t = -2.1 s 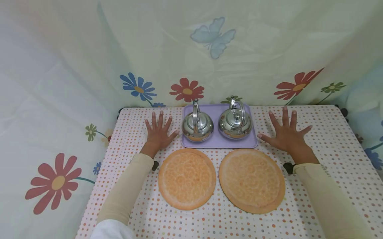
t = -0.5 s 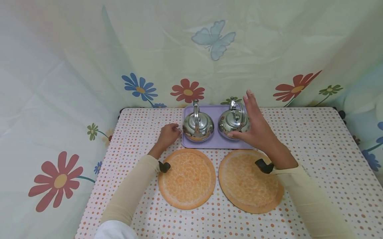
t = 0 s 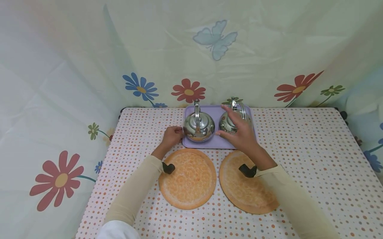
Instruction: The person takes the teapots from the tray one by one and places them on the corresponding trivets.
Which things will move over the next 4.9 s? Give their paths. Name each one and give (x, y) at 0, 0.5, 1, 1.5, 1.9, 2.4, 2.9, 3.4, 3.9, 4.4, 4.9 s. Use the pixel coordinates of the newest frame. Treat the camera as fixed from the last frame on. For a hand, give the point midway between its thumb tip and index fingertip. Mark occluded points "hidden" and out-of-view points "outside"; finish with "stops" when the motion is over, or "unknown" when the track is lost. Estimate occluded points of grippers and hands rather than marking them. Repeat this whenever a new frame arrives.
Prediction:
smaller steel teapot: (199, 126) (199, 126) (199, 126) (199, 126) (199, 126) (198, 127) (199, 127) (199, 128) (200, 133) (197, 141) (194, 149)
right hand: (229, 120) (219, 121) (212, 121) (206, 123) (204, 123) (201, 127) (202, 128) (203, 129) (206, 137) (202, 146) (200, 155)

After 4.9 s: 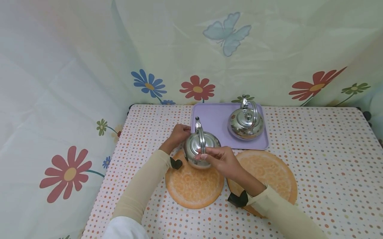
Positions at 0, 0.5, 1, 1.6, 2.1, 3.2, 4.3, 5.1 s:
smaller steel teapot: (202, 148) (201, 158) (200, 166) (197, 176) stops
right hand: (208, 155) (208, 168) (206, 175) (202, 184) (200, 190) (218, 178) (238, 162) (248, 153)

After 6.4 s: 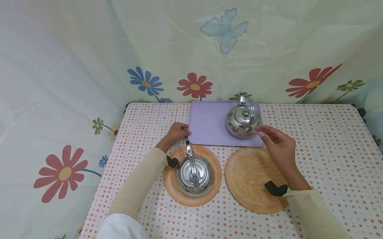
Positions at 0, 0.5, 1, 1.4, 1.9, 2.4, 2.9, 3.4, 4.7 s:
larger steel teapot: (243, 120) (243, 120) (243, 120) (242, 121) (242, 121) (243, 121) (244, 122) (245, 126) (249, 138)
right hand: (269, 130) (272, 121) (260, 118) (258, 117) (255, 117) (256, 119) (257, 120) (260, 124) (266, 139)

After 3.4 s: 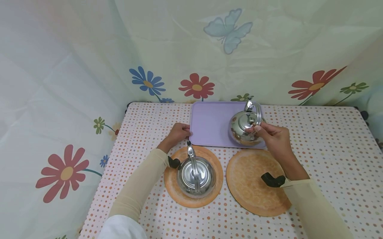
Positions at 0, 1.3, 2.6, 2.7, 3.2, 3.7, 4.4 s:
larger steel teapot: (247, 127) (252, 139) (259, 159) (260, 161) (263, 169) (265, 173) (264, 176)
right hand: (262, 126) (269, 141) (279, 164) (279, 166) (283, 174) (283, 178) (284, 188)

